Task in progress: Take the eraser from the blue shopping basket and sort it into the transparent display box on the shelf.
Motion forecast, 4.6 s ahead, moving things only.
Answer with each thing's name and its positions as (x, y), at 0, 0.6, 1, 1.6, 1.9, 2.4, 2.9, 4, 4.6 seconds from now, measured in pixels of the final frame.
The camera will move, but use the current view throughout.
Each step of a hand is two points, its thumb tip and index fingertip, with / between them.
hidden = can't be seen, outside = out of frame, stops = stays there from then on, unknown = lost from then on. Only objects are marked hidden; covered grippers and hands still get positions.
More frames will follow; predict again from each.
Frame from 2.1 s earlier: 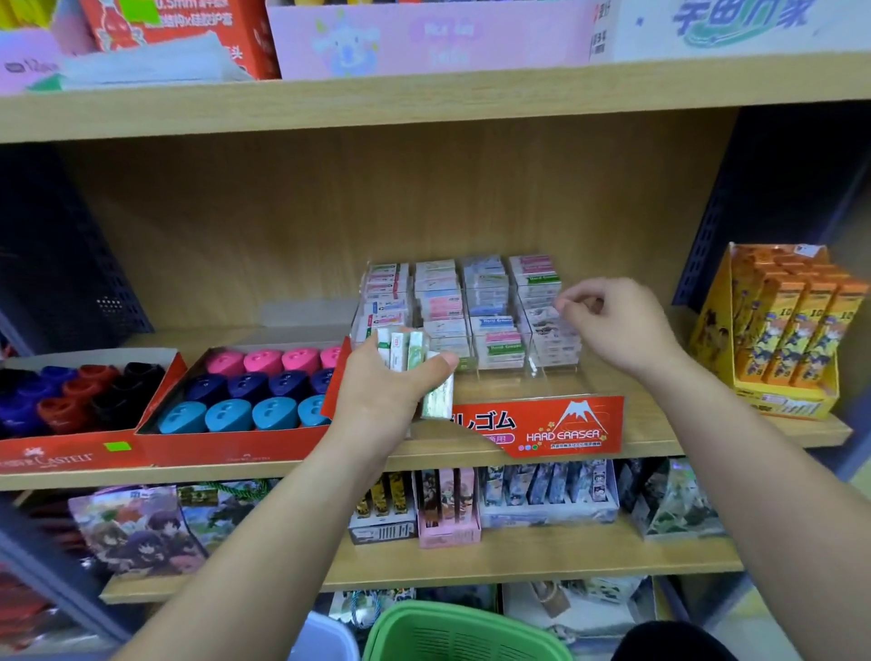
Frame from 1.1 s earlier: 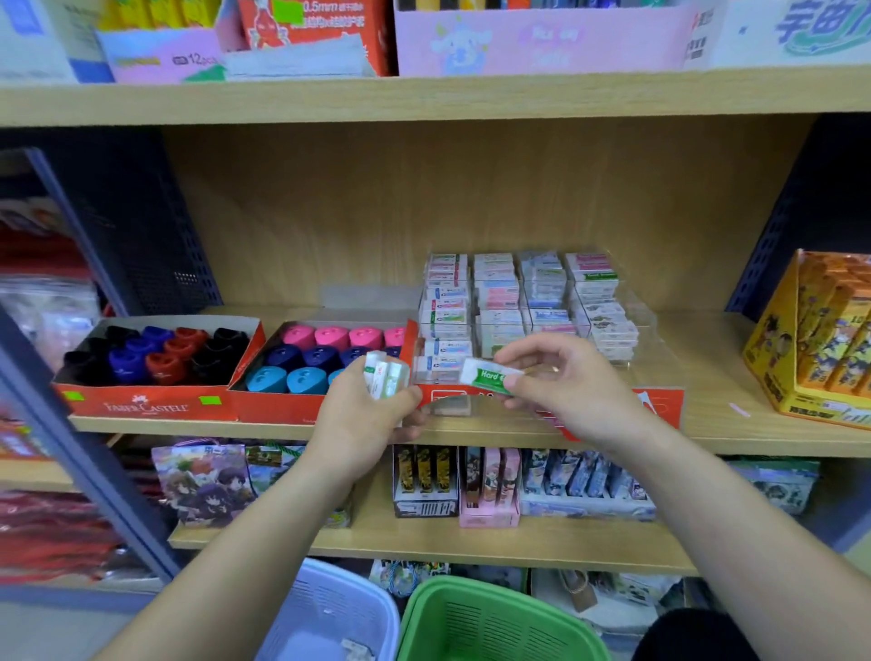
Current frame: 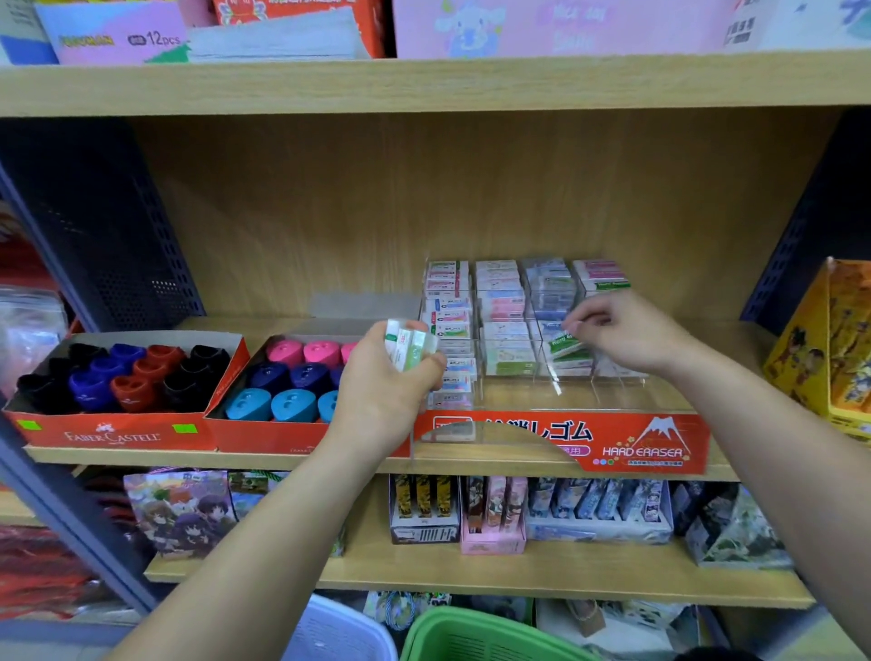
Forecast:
bunch of green and white erasers: (410, 346) (413, 358) (367, 369) (385, 371) (392, 367) (396, 372) (360, 376) (386, 362) (398, 375)
white eraser with pale label: hidden (452, 369) (437, 378) (527, 312) (506, 334) hidden hidden hidden hidden
white eraser with pale green label: hidden hidden hidden hidden hidden (419, 375) (437, 363) (500, 322) hidden
left hand: (441, 348)/(427, 336) (452, 373)/(443, 346) (417, 380)/(407, 362) (424, 386)/(409, 381) (425, 387)/(415, 379) (436, 385)/(422, 366) (399, 385)/(398, 367) (409, 370)/(412, 375) (416, 386)/(418, 364)
right hand: (567, 327)/(558, 331) (458, 354)/(448, 350) (442, 383)/(440, 356) (539, 309)/(528, 298) (515, 317)/(510, 321) (463, 343)/(456, 349) (448, 341)/(450, 358) (515, 308)/(504, 316) (436, 359)/(422, 356)

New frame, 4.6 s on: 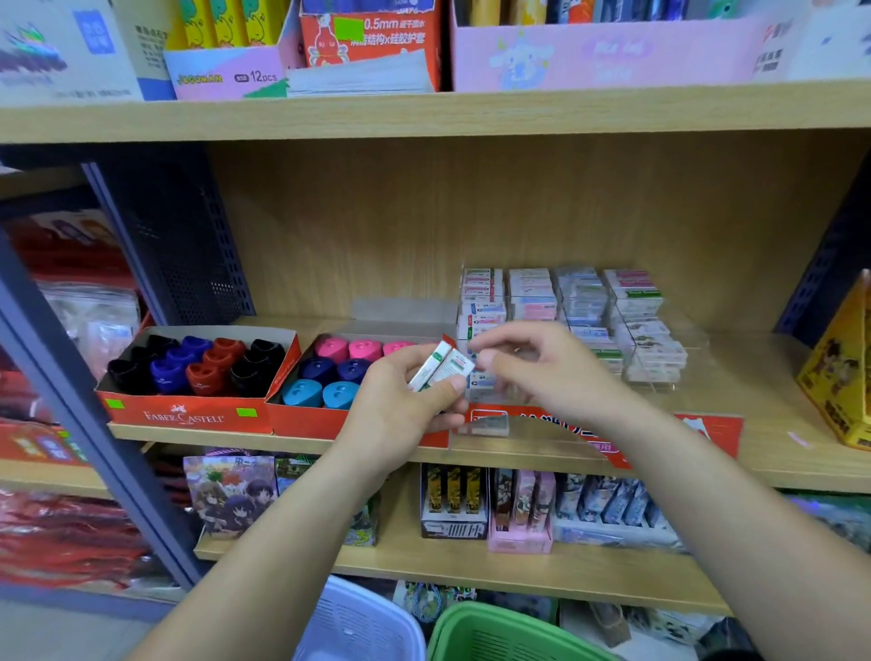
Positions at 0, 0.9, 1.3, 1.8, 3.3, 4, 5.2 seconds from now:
white eraser with green stripe: (431, 365) (525, 374) (517, 371) (511, 376) (487, 390) (481, 393) hidden
white eraser with green stripe: (450, 371) (452, 374) (459, 378) (441, 370) (464, 341) (483, 374) hidden
left hand: (459, 378)/(461, 359) (472, 375)/(478, 352) (482, 391)/(472, 357) (459, 373)/(454, 343) (459, 338)/(446, 328) (428, 418)/(435, 408) outside
right hand: (478, 354)/(465, 351) (513, 342)/(488, 338) (527, 348)/(513, 347) (511, 389)/(505, 354) (494, 381)/(488, 384) (490, 385)/(480, 361) outside

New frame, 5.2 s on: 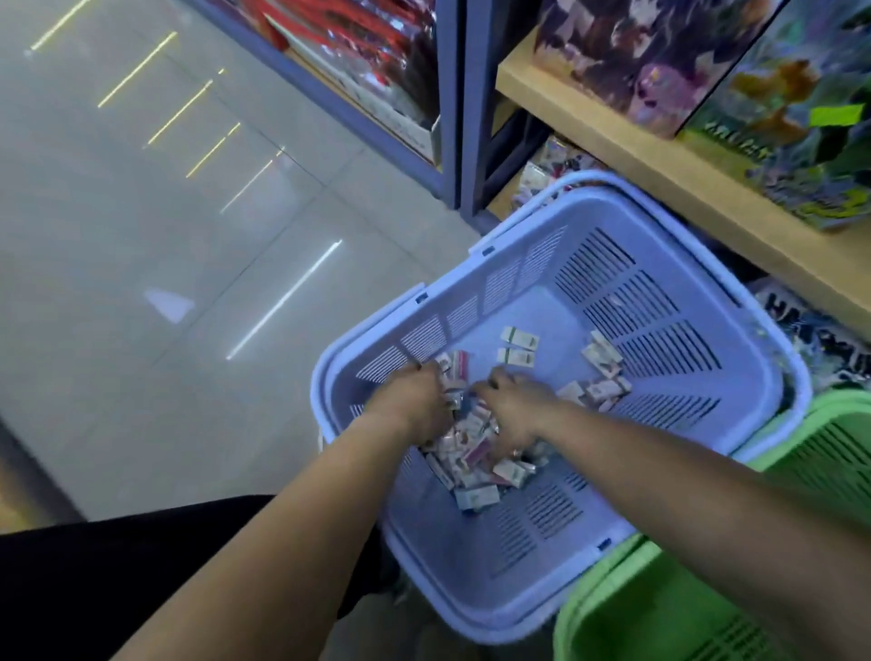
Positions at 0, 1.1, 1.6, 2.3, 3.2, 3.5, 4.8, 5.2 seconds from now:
bunch of assorted erasers: (465, 406) (458, 413) (453, 417) (595, 356) (607, 353) (601, 338) (581, 324) (566, 337)
mint green eraser: hidden hidden hidden hidden hidden hidden (610, 327) (588, 341)
left hand: (448, 408)/(432, 377) (451, 400)/(436, 360) (447, 402)/(436, 360) (557, 368)/(569, 316) (616, 362)/(628, 295) (614, 336)/(610, 304) (577, 343)/(583, 311) (580, 322)/(559, 312)
right hand: (487, 466)/(477, 392) (452, 456)/(457, 397) (446, 458)/(437, 400) (575, 380)/(573, 347) (624, 377)/(595, 345) (633, 345)/(601, 324) (620, 339)/(614, 327) (590, 356)/(595, 324)

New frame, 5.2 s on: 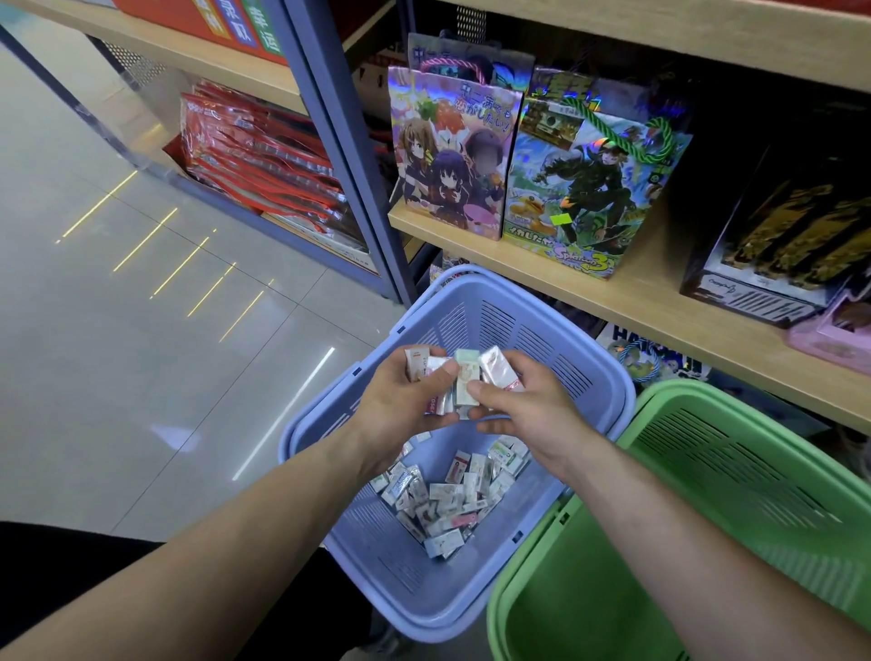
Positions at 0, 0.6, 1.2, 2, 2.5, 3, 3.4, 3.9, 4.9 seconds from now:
bunch of assorted erasers: (459, 377) (445, 381) (452, 377) (717, 358) outside outside outside outside hidden
left hand: (453, 363)/(446, 360) (453, 364)/(447, 369) (478, 382)/(451, 359) (828, 383)/(776, 332) outside outside unknown
right hand: (466, 385)/(474, 364) (470, 383)/(456, 377) (479, 381)/(470, 367) outside outside unknown

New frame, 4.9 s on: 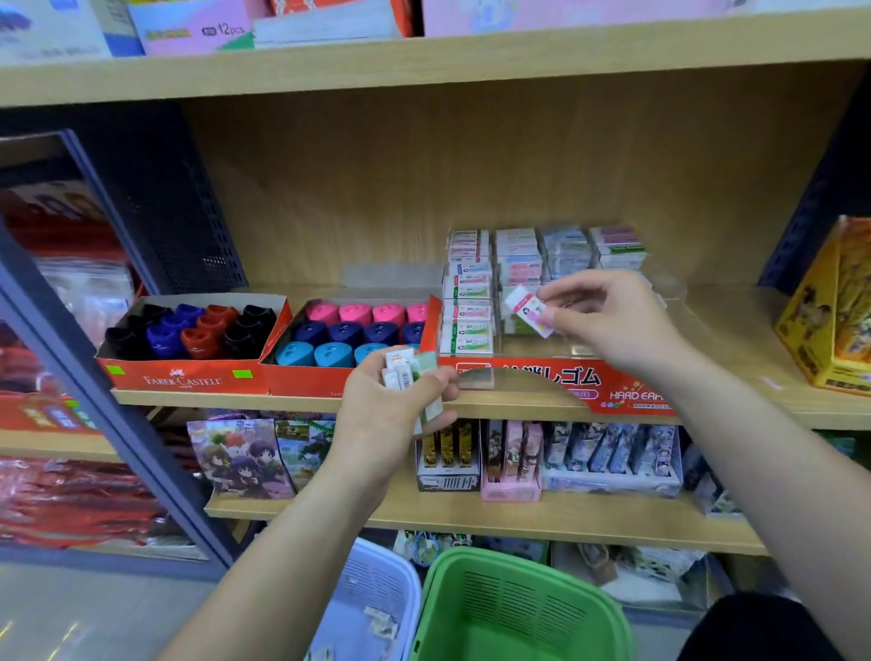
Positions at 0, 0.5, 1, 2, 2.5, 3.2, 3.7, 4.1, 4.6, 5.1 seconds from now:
bunch of assorted erasers: (412, 379) (393, 384) (404, 379) (431, 363) (420, 329) (432, 336) (412, 342) (432, 349) (478, 338) (499, 309)
white eraser with pink stripe: (532, 311) (529, 339) hidden hidden hidden hidden hidden hidden hidden hidden
mint green eraser: (429, 382) (409, 389) (432, 385) (504, 352) (531, 288) hidden hidden hidden hidden hidden
white eraser with orange picture: hidden hidden hidden hidden (435, 331) (465, 336) (472, 329) (488, 340) (615, 299) (629, 283)
left hand: (449, 369)/(434, 359) (421, 379)/(413, 369) (445, 374)/(428, 365) (469, 368)/(461, 353) (462, 321)/(433, 307) (482, 345)/(459, 322) (459, 332)/(449, 323) (476, 361)/(460, 333) (507, 346)/(503, 321) (529, 317)/(517, 291)
right hand: (538, 316)/(537, 297) (536, 337)/(531, 330) (537, 320)/(530, 317) (521, 354)/(510, 332) (547, 268)/(538, 267) (473, 322)/(465, 321) (494, 327)/(479, 311) (503, 357)/(500, 327) (630, 310)/(629, 289) (646, 277)/(631, 277)

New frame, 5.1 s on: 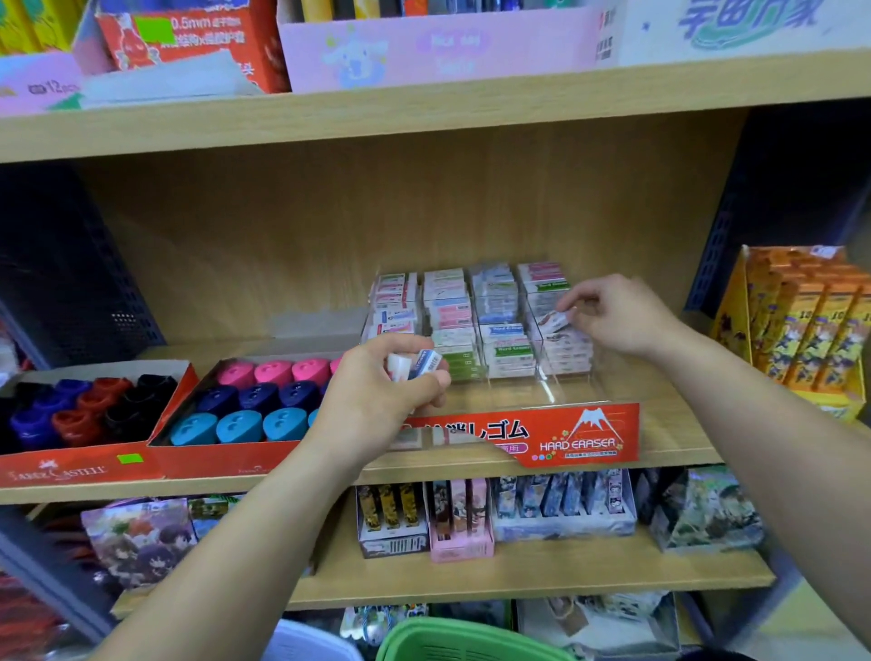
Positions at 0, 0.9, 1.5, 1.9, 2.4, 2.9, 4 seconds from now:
blue sleeved eraser: (426, 364) (475, 363) (501, 327) (501, 336) (501, 336) (501, 336) hidden
pink sleeved eraser: (399, 367) (414, 365) (392, 363) (408, 354) (487, 315) (499, 319) hidden
left hand: (443, 373)/(432, 345) (462, 375)/(446, 353) (396, 365)/(412, 331) (408, 341)/(407, 319) (412, 347)/(417, 325) (430, 362)/(420, 327) outside
right hand: (570, 314)/(557, 316) (499, 363)/(493, 349) (513, 314)/(502, 315) (508, 301)/(491, 303) (502, 313)/(495, 301) (508, 307)/(507, 308) outside

